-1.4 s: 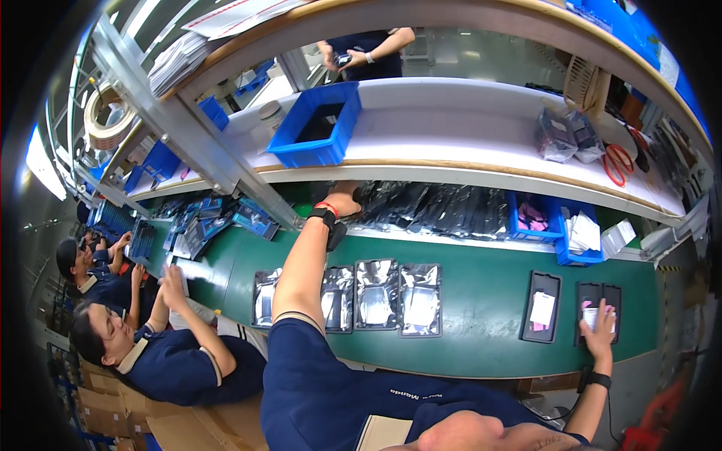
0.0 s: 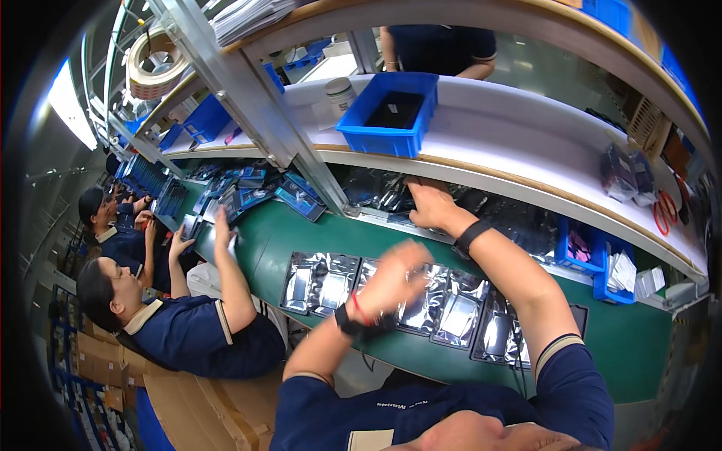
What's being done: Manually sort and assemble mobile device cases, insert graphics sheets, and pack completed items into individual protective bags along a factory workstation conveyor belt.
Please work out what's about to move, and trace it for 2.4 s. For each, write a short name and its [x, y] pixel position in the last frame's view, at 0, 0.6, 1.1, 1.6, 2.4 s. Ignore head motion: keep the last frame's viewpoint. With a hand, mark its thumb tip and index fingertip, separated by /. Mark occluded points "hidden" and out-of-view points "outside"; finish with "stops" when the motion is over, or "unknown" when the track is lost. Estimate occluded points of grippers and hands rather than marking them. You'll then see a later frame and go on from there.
silver anti-static bag with phone part: hidden hidden [347, 219] [518, 323] [519, 330]
silver anti-static bag with phone part: hidden hidden [367, 203] [543, 270] [554, 328]
left hand: [421, 282]/[426, 258] [362, 204]/[367, 189] [342, 231]/[341, 224] [486, 350]/[512, 331] [518, 375]/[524, 335]
right hand: [410, 214]/[407, 184] [386, 216]/[384, 201] [375, 213]/[379, 210] [554, 278]/[558, 276] [531, 380]/[546, 337]

